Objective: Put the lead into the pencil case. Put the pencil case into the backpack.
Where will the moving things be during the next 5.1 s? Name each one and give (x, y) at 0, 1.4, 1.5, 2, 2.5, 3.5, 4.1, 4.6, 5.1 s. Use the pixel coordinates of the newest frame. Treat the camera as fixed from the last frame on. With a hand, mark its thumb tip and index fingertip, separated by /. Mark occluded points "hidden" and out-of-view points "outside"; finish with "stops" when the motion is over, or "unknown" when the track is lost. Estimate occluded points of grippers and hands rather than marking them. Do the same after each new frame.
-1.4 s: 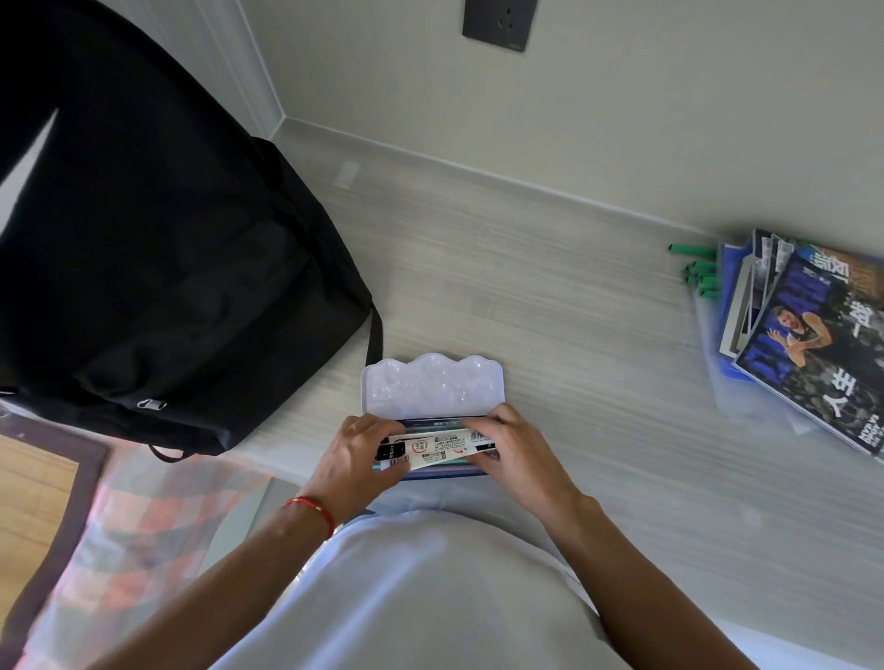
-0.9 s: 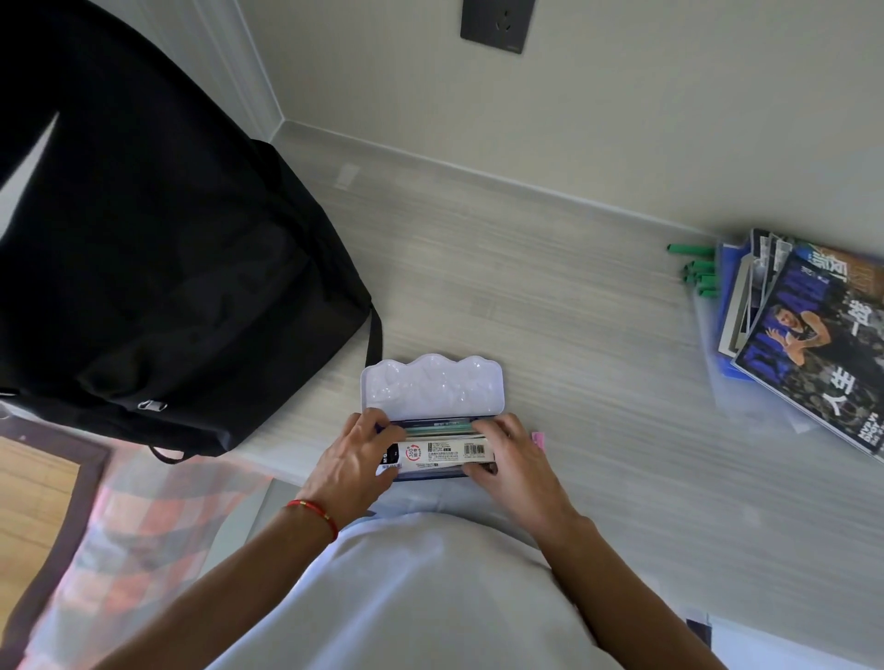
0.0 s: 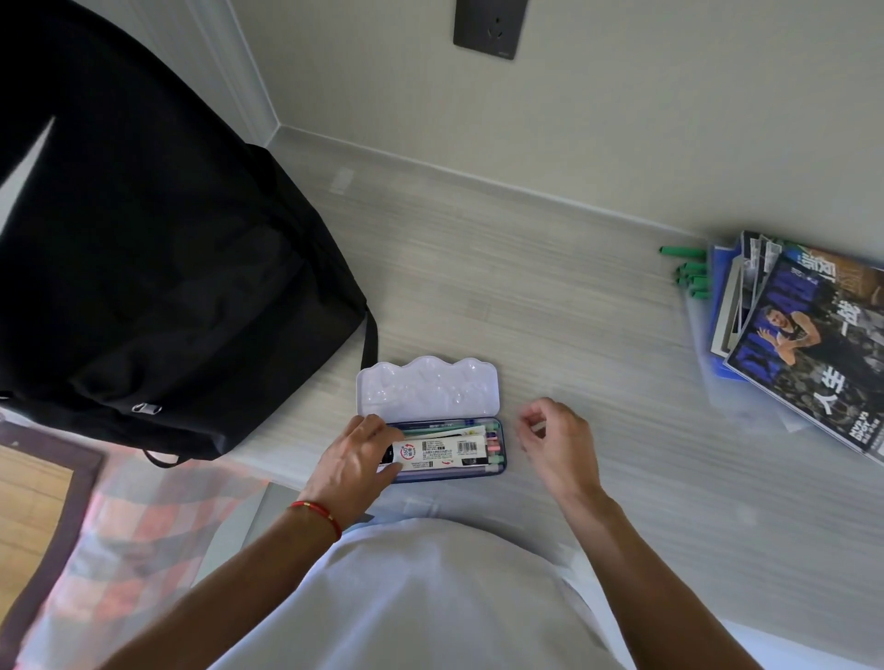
blue cartoon pencil case: (431, 431) (439, 427) (441, 427) (457, 415) (466, 404) (469, 419) (468, 422) (467, 420) (475, 412)
small pink eraser: hidden hidden (504, 444) (520, 436) (520, 436) hidden hidden hidden hidden
left hand: (398, 463)/(400, 439) (379, 417)/(375, 396) (381, 419)/(383, 399) (392, 398)/(410, 395) (405, 362)/(415, 360) (406, 421)/(398, 412) (404, 424)/(397, 423) (429, 428)/(398, 422) (406, 416)/(398, 417)
right hand: (519, 424)/(521, 422) (503, 423)/(505, 404) (486, 452)/(493, 414) (498, 457)/(510, 403) (541, 385)/(547, 367) (530, 447)/(533, 455) (525, 445)/(528, 463) (505, 446)/(511, 471) (514, 434)/(516, 467)

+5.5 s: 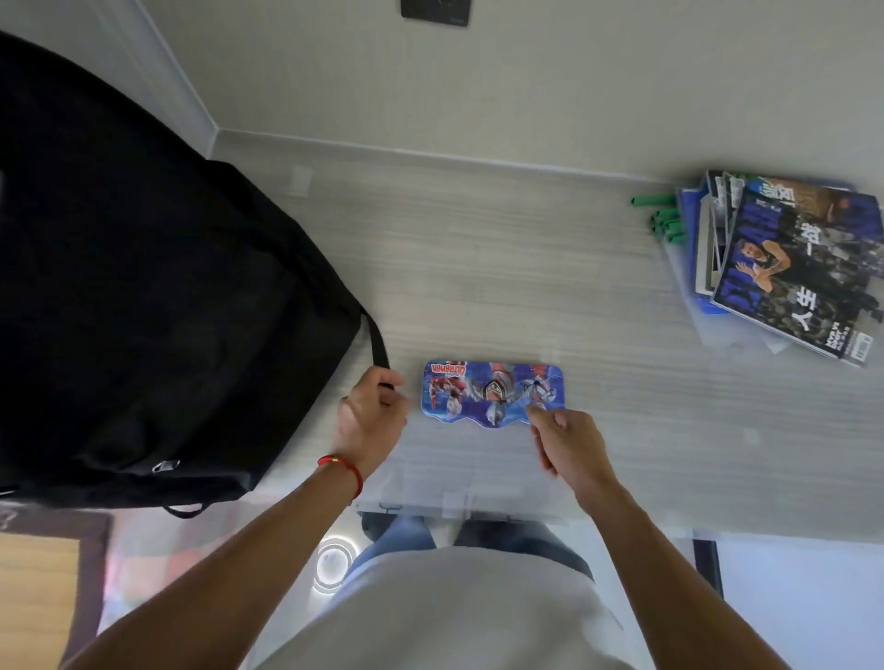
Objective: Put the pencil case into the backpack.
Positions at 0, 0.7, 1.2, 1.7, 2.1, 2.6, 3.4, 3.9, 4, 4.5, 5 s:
black Nike backpack: (152, 304) (152, 304) (135, 292) (117, 304) (95, 311) outside outside outside outside (72, 331) outside
left hand: (397, 398)/(402, 386) (89, 552)/(74, 526) outside outside outside outside outside outside outside outside outside
right hand: (532, 409)/(535, 449) (188, 503)/(175, 499) outside/(15, 489) outside/(36, 453) outside/(25, 466) outside outside (39, 1)/(31, 32) (148, 51)/(136, 68) (294, 218)/(287, 225) (256, 312)/(260, 283)

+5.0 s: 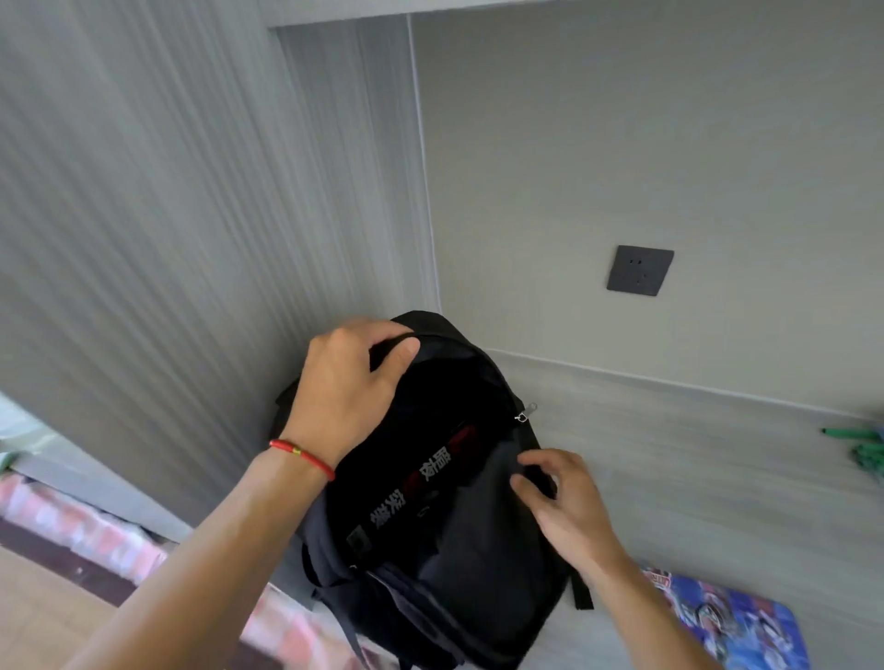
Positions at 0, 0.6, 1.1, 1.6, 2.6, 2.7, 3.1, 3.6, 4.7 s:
blue cartoon pencil case: (725, 622) (725, 622) (719, 607) (690, 527) (441, 450) (427, 450) (395, 448) (391, 461) hidden
black Nike backpack: (421, 490) (408, 480) (405, 474) (409, 476) (417, 489) (419, 489) (420, 494) (423, 490) (418, 481)
left hand: (413, 340)/(414, 335) (506, 445)/(530, 423) (573, 525)/(601, 511) (613, 492)/(603, 454) (436, 479)/(417, 473) (442, 481)/(417, 472) (451, 494)/(421, 498) (443, 494)/(415, 485) (412, 485)/(388, 467)
right hand: (517, 481)/(521, 458) (616, 554)/(600, 550) outside/(655, 580) (645, 571)/(639, 482) (483, 464)/(468, 432) (461, 460)/(447, 429) (416, 439)/(383, 433) (421, 457)/(381, 445) (458, 463)/(419, 441)

